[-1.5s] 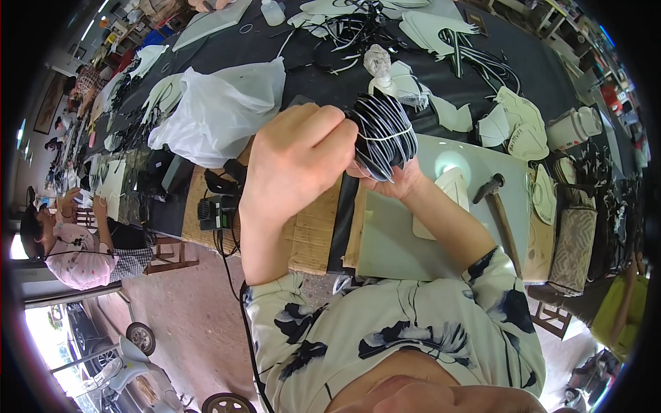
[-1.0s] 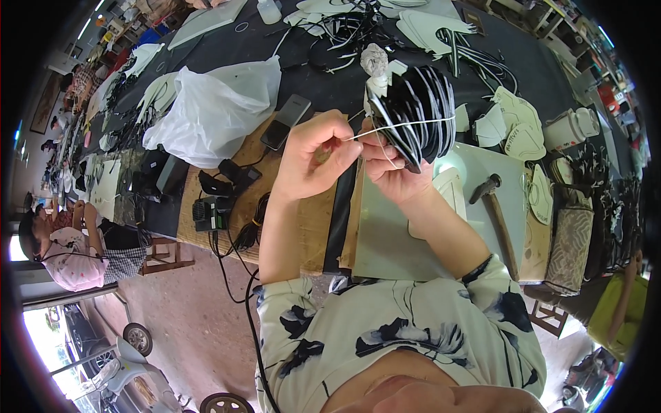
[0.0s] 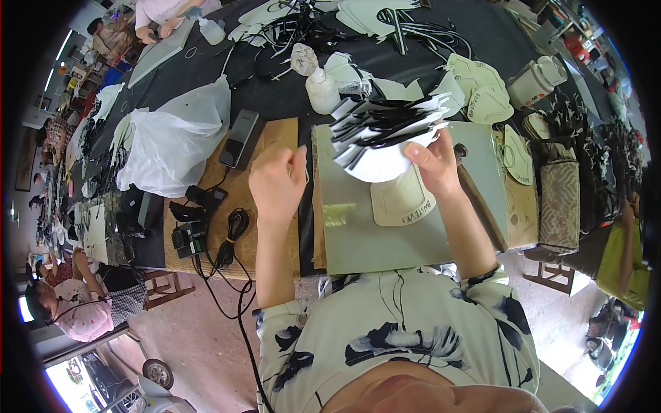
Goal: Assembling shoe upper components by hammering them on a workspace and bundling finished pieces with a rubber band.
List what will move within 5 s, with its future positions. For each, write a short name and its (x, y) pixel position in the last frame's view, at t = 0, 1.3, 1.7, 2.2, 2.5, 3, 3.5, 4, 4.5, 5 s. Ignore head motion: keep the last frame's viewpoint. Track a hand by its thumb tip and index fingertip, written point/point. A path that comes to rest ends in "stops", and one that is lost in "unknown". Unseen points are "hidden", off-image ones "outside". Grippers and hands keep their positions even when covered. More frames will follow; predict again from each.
stack of black and white shoe upper pieces: (384, 134) (389, 149) (390, 145) (375, 160) (364, 154) (332, 174) (322, 181) (322, 177) (330, 174) (327, 170)
left hand: (316, 164)/(300, 148) (361, 162)/(345, 128) (336, 150)/(338, 138) (365, 178)/(388, 165) (343, 153)/(328, 114) (344, 206)/(319, 155) (345, 213)/(296, 146) (340, 198)/(287, 156) (316, 170)/(286, 147) (309, 162)/(304, 161)
right hand: (411, 144)/(411, 110) (385, 155)/(372, 128) (399, 141)/(370, 112) (377, 160)/(356, 143) (367, 164)/(346, 141) (345, 220)/(327, 134) (329, 218)/(323, 141) (338, 212)/(323, 140) (325, 155)/(321, 149) (331, 158)/(327, 147)

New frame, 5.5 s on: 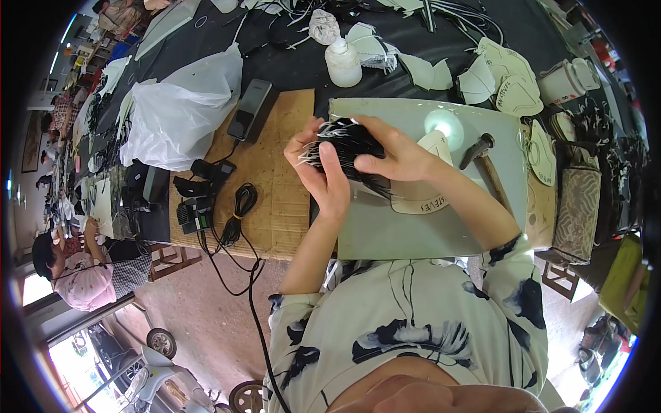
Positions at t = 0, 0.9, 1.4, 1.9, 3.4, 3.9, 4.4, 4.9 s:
stack of black and white shoe upper pieces: (346, 151) (346, 143) (346, 134) (347, 136) (402, 131) (348, 136) (344, 133) (391, 129)
rubber band: (309, 154) (309, 154) (309, 154) (309, 154) (300, 123) (300, 124) stops
left hand: (325, 147)/(315, 133) (282, 135)/(313, 105) (288, 133)/(310, 97) (307, 141)/(322, 109) (301, 122)/(303, 124) (354, 136)/(337, 103) (360, 143)/(333, 115) (300, 120)/(298, 97)
right hand: (352, 164)/(350, 118) (350, 187)/(352, 103) (347, 170)/(348, 109) (354, 170)/(347, 103) (406, 145)/(390, 128) (358, 187)/(342, 110) (358, 164)/(365, 109) (398, 145)/(378, 117)

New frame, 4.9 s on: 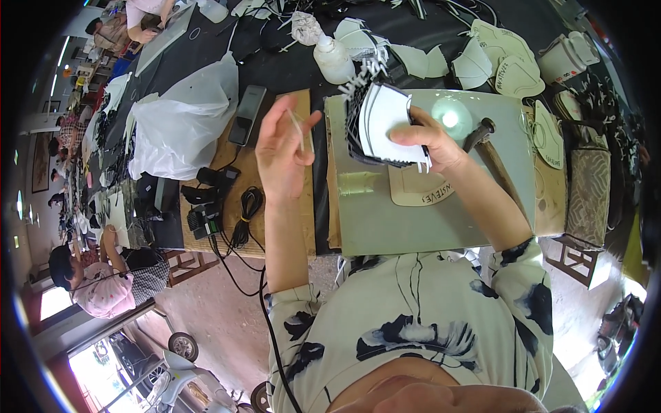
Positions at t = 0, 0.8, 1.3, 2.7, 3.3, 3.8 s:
stack of black and white shoe upper pieces: (384, 122) (364, 129) (413, 72) (399, 90) (423, 99) (437, 133)
rubber band: (296, 129) (367, 196) (328, 130) (336, 143) (327, 145) (376, 173)
left hand: (292, 122)/(291, 99) (346, 282)/(331, 230) (219, 232)/(267, 166) (281, 166)/(304, 167) (265, 141)/(268, 170) (336, 153)/(342, 171)
right hand: (391, 138)/(372, 111) (369, 145)/(367, 122) (415, 85)/(402, 78) (413, 87)/(402, 83) (440, 145)/(423, 79) (458, 168)/(425, 120)

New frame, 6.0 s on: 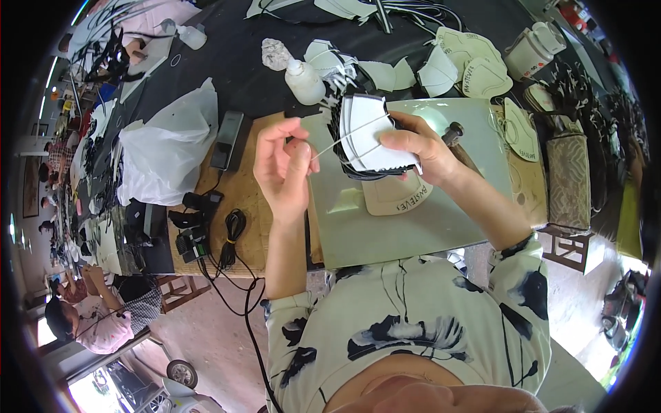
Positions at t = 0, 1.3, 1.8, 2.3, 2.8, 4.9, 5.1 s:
stack of black and white shoe upper pieces: (370, 134) (222, 155) (98, 232) (175, 179) (166, 172) hidden hidden
rubber band: (341, 139) (224, 148) (196, 162) (175, 174) hidden hidden hidden
white plastic bag: (167, 148) (167, 148) (167, 148) (161, 153) (151, 145) (190, 157) (190, 157)
left hand: (311, 150)/(298, 124) (208, 173)/(212, 150) (96, 221)/(94, 232) (177, 192)/(165, 176) (157, 185)/(150, 166) (373, 102)/(364, 88) (380, 71)/(372, 62)
right hand: (383, 137)/(368, 120) (236, 172)/(237, 134) (118, 162)/(112, 147) (174, 132)/(174, 121) (172, 131)/(156, 99) unknown

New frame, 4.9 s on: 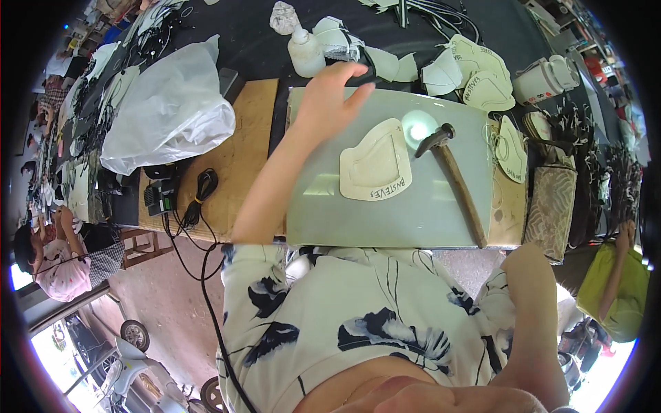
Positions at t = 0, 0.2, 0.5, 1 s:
left hand: (358, 86)/(352, 70) (372, 59)/(366, 50) (385, 56)/(377, 44) (419, 63)/(400, 46)

